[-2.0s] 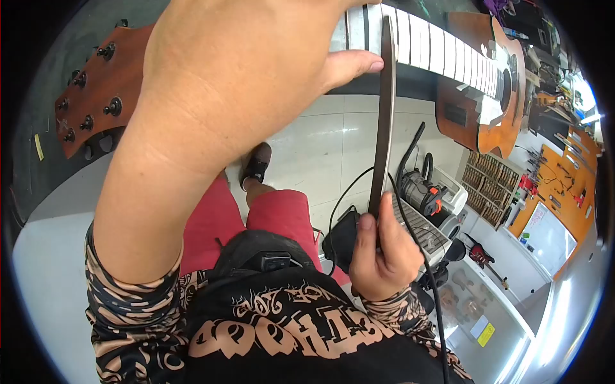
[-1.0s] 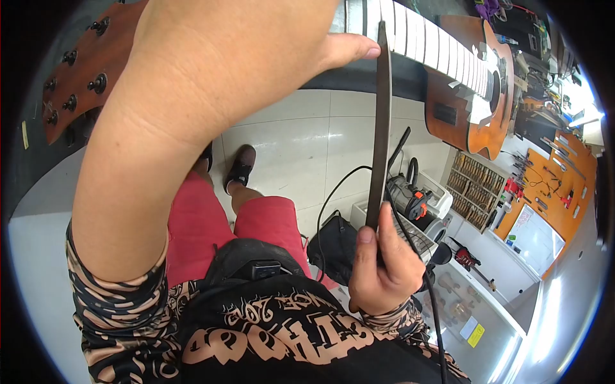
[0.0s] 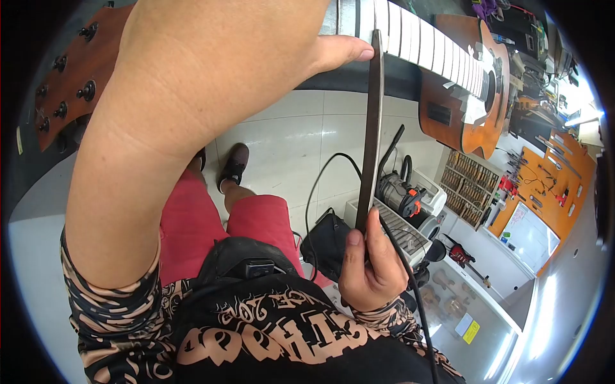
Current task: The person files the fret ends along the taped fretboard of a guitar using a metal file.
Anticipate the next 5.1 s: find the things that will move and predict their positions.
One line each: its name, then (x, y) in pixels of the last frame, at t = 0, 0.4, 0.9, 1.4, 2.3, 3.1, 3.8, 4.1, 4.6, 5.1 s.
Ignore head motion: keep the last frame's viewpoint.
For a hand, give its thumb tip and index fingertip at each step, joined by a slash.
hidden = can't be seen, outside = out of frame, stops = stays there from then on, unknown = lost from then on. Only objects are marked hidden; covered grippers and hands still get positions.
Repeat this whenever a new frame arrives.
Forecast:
long metal file: (372, 144) (384, 38) (373, 137) (382, 50) (343, 133) (355, 89) (401, 101) (347, 144) (345, 154) (348, 120)
left hand: (377, 50)/outside (357, 33)/outside (387, 53)/(375, 0) (363, 46)/outside (328, 55)/outside (354, 56)/(382, 1) (355, 60)/(387, 5) (354, 63)/(389, 10) (354, 56)/(385, 2) (334, 53)/outside
right hand: (351, 231)/(371, 202) (378, 78)/(399, 44) (355, 227)/(376, 198) (377, 111)/(398, 64) (344, 235)/(370, 195) (355, 180)/(377, 131) (389, 171)/(409, 131) (351, 238)/(367, 207) (345, 248)/(368, 215) (348, 223)/(373, 183)

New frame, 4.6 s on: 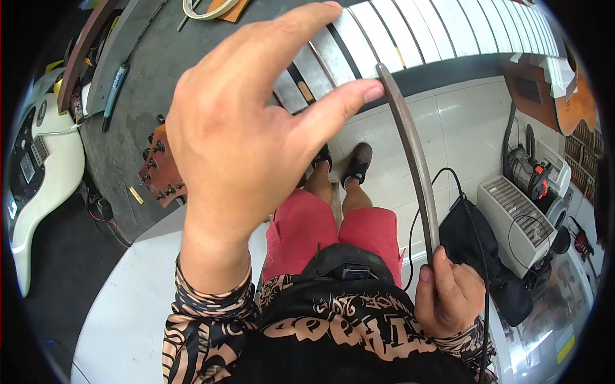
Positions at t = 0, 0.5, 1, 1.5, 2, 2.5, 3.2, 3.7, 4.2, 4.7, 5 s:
long metal file: (419, 173) (412, 137) (418, 119) (450, 69) (410, 176) (373, 60) (385, 109) (372, 77) (358, 22) (419, 155) (400, 160)
left hand: (365, 88)/(347, 11) (346, 93)/(327, 20) (370, 103)/(349, 23) (365, 110)/(338, 25) (182, 16)/outside (193, 22)/outside (194, 23)/outside unknown
right hand: (423, 268)/(434, 243) (422, 247)/(434, 213) (429, 230)/(441, 194) (460, 180)/(469, 113) (417, 278)/(428, 243) (400, 134)/(391, 64) (413, 217)/(418, 167) (394, 179)/(402, 111) (384, 71)/(380, 14) (422, 262)/(434, 226) (413, 262)/(423, 232)

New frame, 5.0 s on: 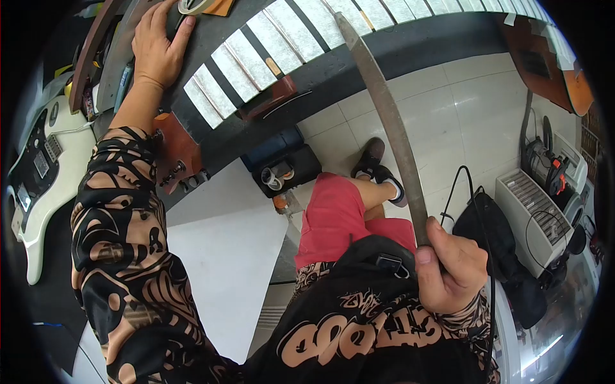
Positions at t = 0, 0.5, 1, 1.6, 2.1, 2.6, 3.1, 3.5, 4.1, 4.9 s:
long metal file: (397, 139) (338, 32) (388, 136) (389, 137) (428, 77) (401, 147) (386, 148) (332, 5) (335, 22) (382, 157)
right hand: (415, 251)/(422, 216) (378, 111)/(353, 54) (413, 244)/(414, 213) (409, 237)/(414, 200) (444, 174)/(450, 102) (422, 259)/(428, 229) (416, 255)/(425, 223) (381, 84)/(357, 18) (392, 127)/(374, 53) (418, 257)/(418, 228)

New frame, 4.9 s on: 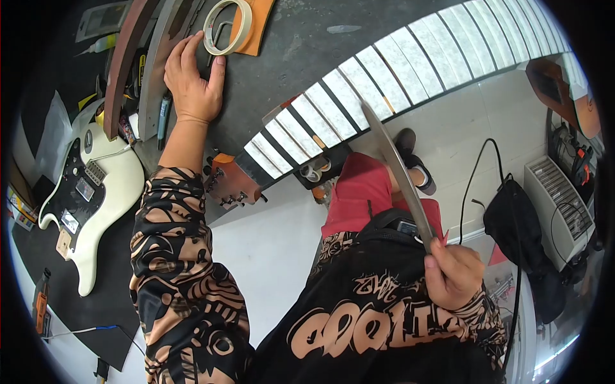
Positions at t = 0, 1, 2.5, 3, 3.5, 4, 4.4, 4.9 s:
long metal file: (402, 178) (413, 111) (421, 165) (415, 151) (400, 131) (380, 120) (351, 94) (422, 154)
left hand: (222, 58)/(203, 33) (222, 55)/(203, 30) (212, 60)/(191, 37) (212, 61)/(190, 38) (212, 62)/(191, 39) (214, 61)/(193, 38) (213, 61)/(192, 38) (209, 60)/(188, 38)
right hand: (429, 259)/(428, 239) (429, 194)/(428, 147) (423, 252)/(426, 232) (428, 245)/(426, 224) (419, 231)/(417, 203) (409, 199)/(398, 156) (388, 155)/(362, 107) (429, 259)/(433, 228)

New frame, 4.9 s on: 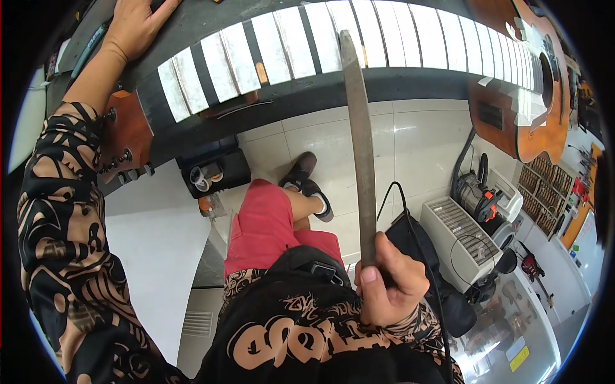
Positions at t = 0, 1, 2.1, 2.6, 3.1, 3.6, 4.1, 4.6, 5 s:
long metal file: (362, 154) (340, 58) (337, 56) (344, 85) (383, 127) (379, 157) (356, 162) (337, 44) (353, 167)
right hand: (359, 268)/(369, 232) (355, 159)/(362, 90) (350, 167)/(357, 100) (354, 187)/(361, 135) (370, 253)/(384, 219) (368, 271)/(378, 241) (352, 267)/(362, 244) (352, 140)/(358, 79) (356, 255)/(366, 233)

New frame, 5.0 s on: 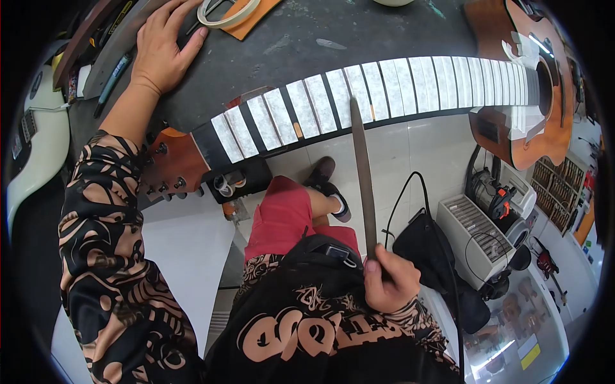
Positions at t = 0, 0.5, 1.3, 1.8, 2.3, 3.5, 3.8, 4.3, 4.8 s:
long metal file: (364, 182) (356, 149) (350, 156) (350, 191) (349, 199) (333, 191) (366, 104) (365, 189) (348, 172)
right hand: (368, 255)/(375, 237) (365, 240)/(371, 217) (371, 239)/(377, 213) (375, 258)/(379, 238) (375, 260)/(384, 241) (374, 261)/(379, 241) (397, 195)/(401, 155) (388, 266)/(391, 242) (375, 254)/(381, 224)

